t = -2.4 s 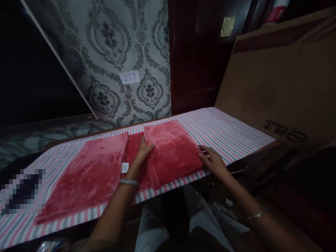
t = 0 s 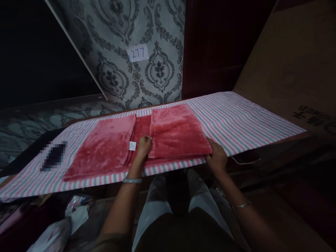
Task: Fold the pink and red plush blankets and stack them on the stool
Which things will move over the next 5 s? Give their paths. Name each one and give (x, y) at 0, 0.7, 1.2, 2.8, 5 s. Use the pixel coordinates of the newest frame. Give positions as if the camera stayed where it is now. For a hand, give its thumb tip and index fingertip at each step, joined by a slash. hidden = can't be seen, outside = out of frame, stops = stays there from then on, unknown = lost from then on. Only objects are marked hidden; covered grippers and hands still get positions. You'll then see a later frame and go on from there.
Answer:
left hand: (152, 138)/(151, 140) (157, 141)/(154, 140) (155, 142)/(154, 145) (152, 144)/(145, 138) (152, 115)/(148, 110)
right hand: (208, 152)/(206, 137) (193, 127)/(189, 124) (157, 115)/(156, 112) (186, 119)/(189, 122) unknown

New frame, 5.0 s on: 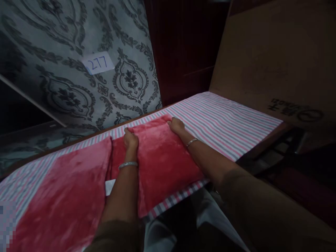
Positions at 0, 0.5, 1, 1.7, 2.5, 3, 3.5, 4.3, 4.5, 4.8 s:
pink-red plush blanket: (113, 175) (112, 180) (115, 178) (114, 182) (115, 182) (114, 181) (118, 185) (118, 181) (117, 181) (116, 178)
left hand: (132, 134)/(127, 129) (139, 148)/(129, 142) unknown

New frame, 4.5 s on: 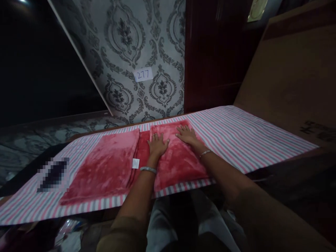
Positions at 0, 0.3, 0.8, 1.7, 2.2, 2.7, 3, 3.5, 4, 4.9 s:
left hand: (168, 139)/(161, 133) (168, 139)/(162, 133) (170, 157)/(165, 146) (155, 165)/(153, 170) (153, 164)/(152, 169) (154, 160)/(152, 165) (155, 162)/(152, 167) (156, 161)/(153, 165) (154, 162)/(153, 165) (158, 168)/(153, 156)
right hand: (175, 134)/(177, 127) (182, 148)/(183, 138) (183, 149)/(184, 139) (197, 174)/(188, 164) (195, 173)/(187, 163) (195, 165)/(188, 159) (194, 171)/(186, 163) (187, 168)/(184, 158) (175, 150)/(171, 150) (154, 126)/(154, 128)

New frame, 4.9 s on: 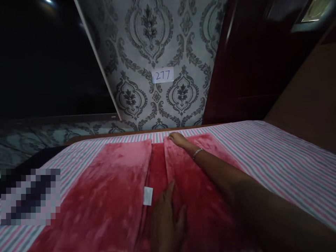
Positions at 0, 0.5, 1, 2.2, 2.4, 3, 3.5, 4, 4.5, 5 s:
pink-red plush blanket: (155, 188) (159, 185) (160, 182) (161, 187) (161, 186) (161, 186) (161, 187) (160, 190) (160, 189) (161, 187)
left hand: (180, 204)/(172, 182) (181, 203)/(173, 181) (155, 216)/(156, 196) (131, 199)/(136, 195) (134, 187)/(132, 194) (128, 191)/(126, 196) (129, 196)/(127, 196) (124, 195)/(123, 195) (139, 199)/(138, 194) (145, 198)/(140, 178)
right hand: (169, 136)/(169, 138) (164, 151)/(164, 140) (161, 163)/(160, 150) (157, 175)/(150, 175) (156, 175)/(150, 175) (150, 182)/(150, 182) (147, 191)/(149, 190) (139, 199)/(130, 196) (138, 207)/(135, 200) (155, 193)/(148, 192)

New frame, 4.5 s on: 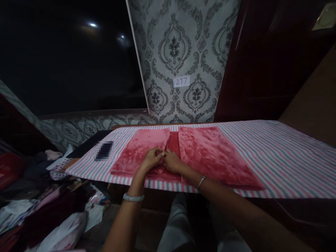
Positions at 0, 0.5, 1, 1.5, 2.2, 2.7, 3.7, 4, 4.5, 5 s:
left hand: (163, 154)/(162, 153) (164, 159)/(162, 149) (167, 161)/(164, 151) (173, 177)/(170, 166) (147, 165)/(143, 158) (157, 172)/(155, 162) (169, 180)/(167, 167) (168, 177)/(166, 166) (158, 174)/(161, 169) (120, 163)/(118, 164)
right hand: (160, 163)/(158, 160) (171, 155)/(167, 156) (163, 156)/(162, 147) (163, 156)/(161, 149) (159, 161)/(156, 157) (159, 156)/(158, 146) (161, 139)/(163, 135) (157, 151)/(156, 142) (164, 169)/(159, 161) (164, 178)/(159, 166)

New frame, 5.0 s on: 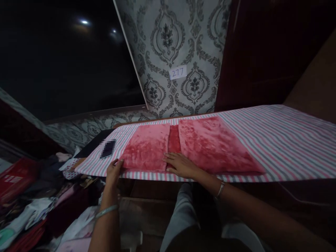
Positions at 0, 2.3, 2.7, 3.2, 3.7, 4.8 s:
pink-red plush blanket: (177, 146) (206, 144) (209, 143) (209, 142) (210, 141) (189, 147)
left hand: (123, 159)/(122, 161) (180, 140)/(175, 138) (184, 144)/(176, 139) (185, 144)/(176, 139) (194, 146)/(175, 139) (193, 176)/(199, 164)

